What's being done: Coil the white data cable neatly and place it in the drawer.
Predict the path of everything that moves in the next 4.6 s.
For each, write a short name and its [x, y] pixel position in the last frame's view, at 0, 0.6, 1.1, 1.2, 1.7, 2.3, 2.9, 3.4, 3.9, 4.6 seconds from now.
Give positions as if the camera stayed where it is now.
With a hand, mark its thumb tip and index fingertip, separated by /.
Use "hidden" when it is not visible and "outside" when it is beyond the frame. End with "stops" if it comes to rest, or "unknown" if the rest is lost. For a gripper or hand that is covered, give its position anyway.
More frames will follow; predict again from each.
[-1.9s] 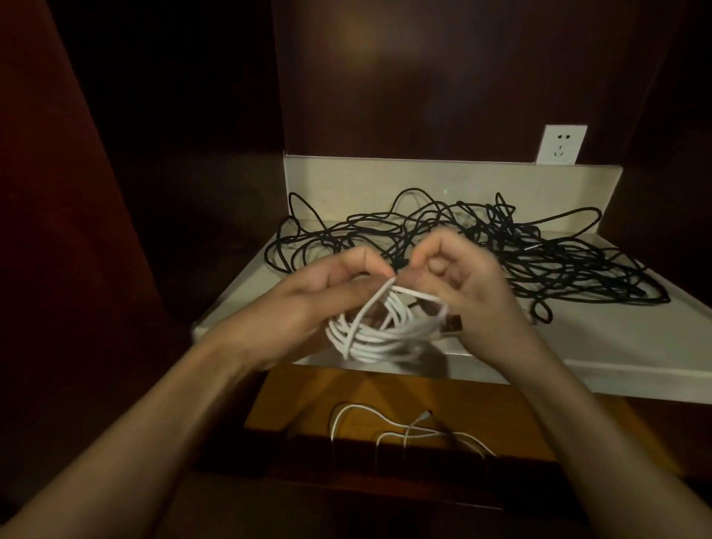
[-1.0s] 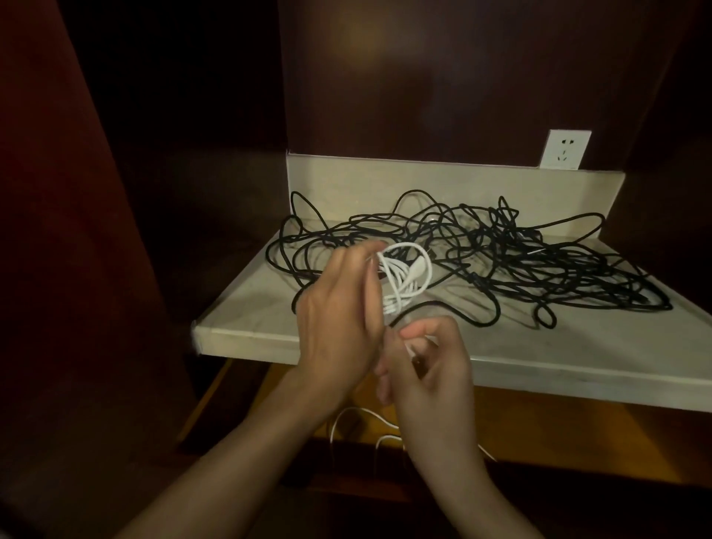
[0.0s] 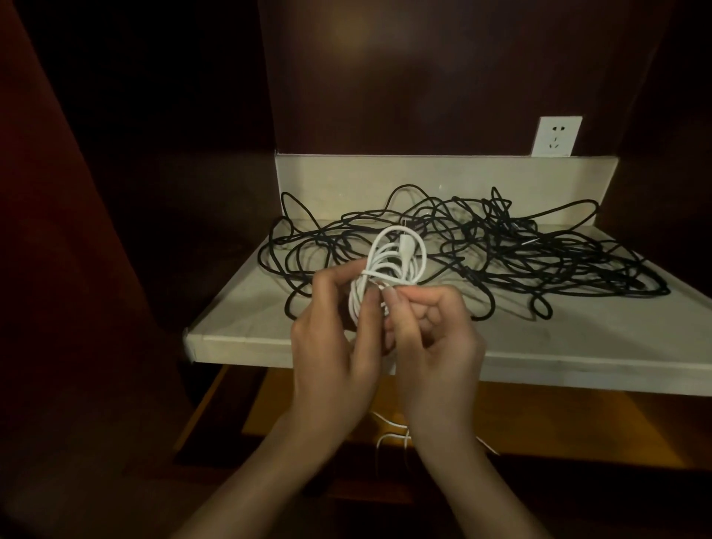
white data cable: [386, 270] [387, 282] [394, 286] [395, 286] [397, 283] [375, 266] [360, 294] [318, 383] [292, 416] [288, 409]
left hand: [372, 286]/[366, 265] [381, 292]/[376, 273] [388, 293]/[389, 274] [387, 294]/[389, 275] [390, 273]/[394, 259] [354, 259]/[359, 253] [345, 274]/[346, 271] [303, 358]/[320, 357] [276, 393]/[287, 398] [277, 399]/[274, 388]
right hand: [392, 290]/[395, 297] [395, 294]/[391, 271] [404, 292]/[399, 277] [404, 294]/[402, 278] [410, 286]/[410, 275] [434, 269]/[443, 273] [392, 315]/[398, 315] [332, 384]/[334, 371] [308, 409]/[309, 404] [299, 405]/[300, 407]

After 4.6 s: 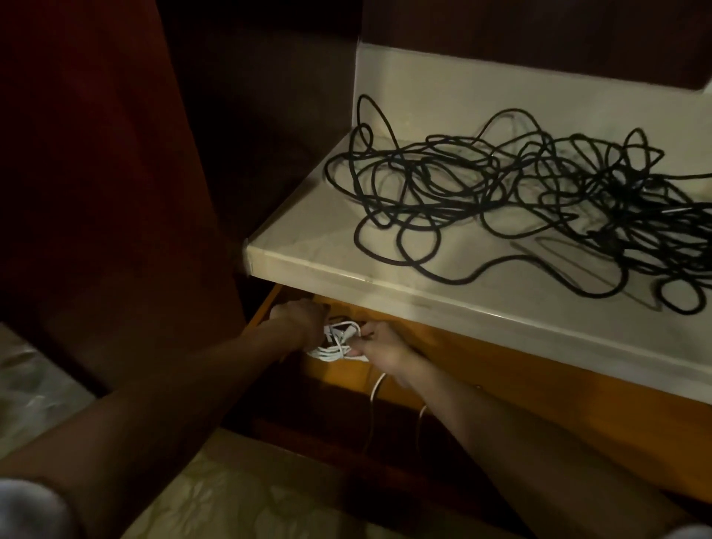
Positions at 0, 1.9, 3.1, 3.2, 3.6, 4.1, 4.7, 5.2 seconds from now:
white data cable: [389, 402] [495, 424] [547, 246] [525, 236] [547, 207] [569, 128] [571, 76] [576, 94]
left hand: [325, 328]/[321, 315] [480, 389]/[469, 368] [497, 81]/[539, 123] [461, 31]/[499, 89] [622, 80]/[571, 193] [589, 159]/[631, 154] outside [614, 49]/[602, 58]
right hand: [348, 340]/[348, 341] [494, 393]/[486, 397] [514, 252]/[516, 246] [503, 261]/[495, 257] [520, 210]/[527, 211] [630, 113]/[632, 112] [549, 166]/[525, 194] [519, 207]/[506, 224]

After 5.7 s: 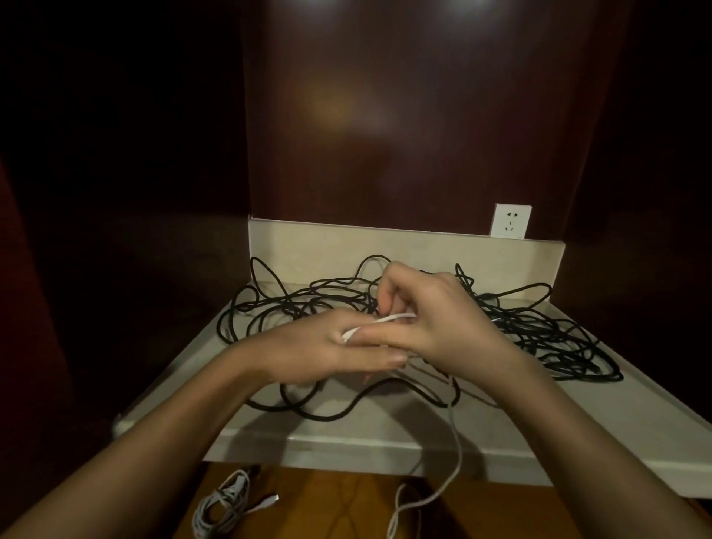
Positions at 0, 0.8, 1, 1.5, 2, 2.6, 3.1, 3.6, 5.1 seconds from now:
white data cable: [365, 327] [339, 325] [349, 310] [313, 279] [375, 312] [352, 300] [357, 301] [345, 317] [364, 324]
left hand: [402, 350]/[404, 370] [371, 297]/[393, 300] [355, 271]/[386, 278] [311, 236]/[329, 249] [420, 325]/[415, 330] [370, 263]/[408, 265] [372, 256]/[405, 257] [384, 257]/[374, 287] [403, 331]/[388, 352]
right hand: [350, 332]/[383, 309] [383, 279]/[394, 286] [385, 289]/[388, 291] [342, 355]/[337, 373] [372, 309]/[401, 298] [407, 269]/[401, 281] [416, 278]/[405, 293] [431, 255]/[429, 276] [374, 298]/[390, 304]

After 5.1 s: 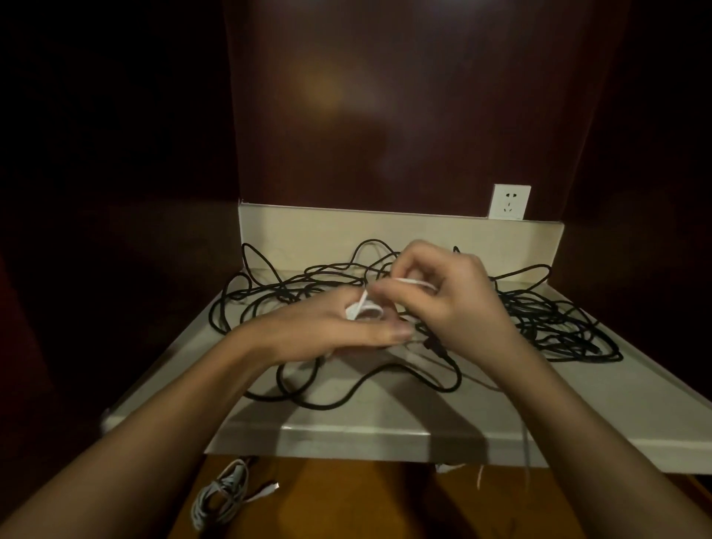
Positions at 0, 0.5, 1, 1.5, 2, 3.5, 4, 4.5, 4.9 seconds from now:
white data cable: [363, 309] [365, 291] [345, 274] [373, 315] [359, 320] [391, 322] [399, 332] [366, 283] [364, 283]
left hand: [404, 315]/[388, 337] [382, 273]/[408, 262] [332, 218]/[344, 237] [406, 218]/[404, 308] [408, 362]/[415, 315] [392, 281]/[399, 321] [397, 306]/[396, 322] [350, 252]/[362, 273] [356, 251]/[344, 257]
right hand: [373, 282]/[389, 288] [407, 258]/[397, 266] [358, 315]/[352, 330] [349, 323]/[371, 291] [363, 324]/[358, 319] [380, 306]/[398, 323] [400, 312]/[408, 330] [389, 296]/[370, 306] [357, 344]/[362, 361]

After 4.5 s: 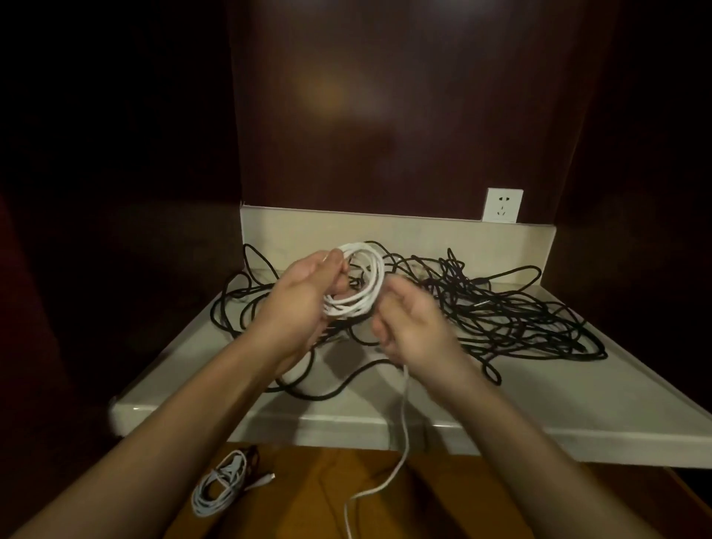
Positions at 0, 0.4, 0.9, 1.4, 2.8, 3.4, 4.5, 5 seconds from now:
white data cable: [355, 281] [353, 280] [377, 314] [369, 286] [364, 324] [338, 281] [368, 340] [359, 312]
left hand: [340, 252]/[350, 271] [346, 251]/[335, 257] [390, 273]/[380, 296] [346, 256]/[356, 264] [357, 271]/[369, 283] [322, 256]/[328, 254] [377, 302]/[384, 312] [370, 304]/[385, 306]
right hand: [376, 293]/[358, 302] [345, 337]/[350, 354] [374, 264]/[402, 258] [358, 322]/[352, 315] [373, 281]/[371, 299] [326, 339]/[321, 355] [384, 301]/[390, 300] [403, 298]/[390, 301]

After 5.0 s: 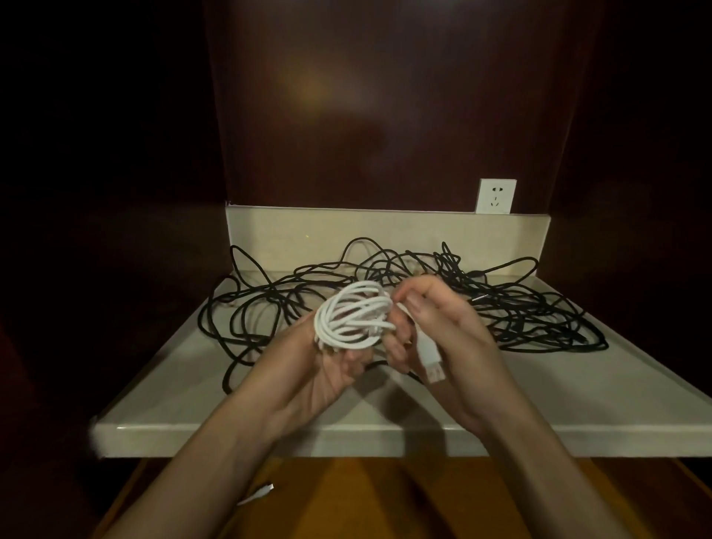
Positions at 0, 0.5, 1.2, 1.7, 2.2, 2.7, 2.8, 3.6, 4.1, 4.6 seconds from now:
white data cable: [355, 317] [341, 298] [330, 292] [323, 292] [309, 307] [316, 314] [317, 325] [319, 326] [328, 336] [313, 312]
left hand: [366, 307]/[382, 308] [361, 317]/[373, 295] [343, 309]/[362, 291] [337, 283]/[340, 267] [302, 291]/[328, 289] [354, 325]/[330, 262] [347, 333]/[345, 273] [328, 286]/[338, 308] [324, 270]/[336, 300] [352, 309]/[337, 292]
right hand: [401, 300]/[388, 303] [395, 279]/[374, 313] [360, 290]/[367, 298] [343, 314]/[341, 280] [336, 356]/[324, 345] [350, 346]/[338, 330] [354, 341]/[341, 328] [342, 349]/[330, 340] [344, 334]/[344, 322] [371, 335]/[364, 334]

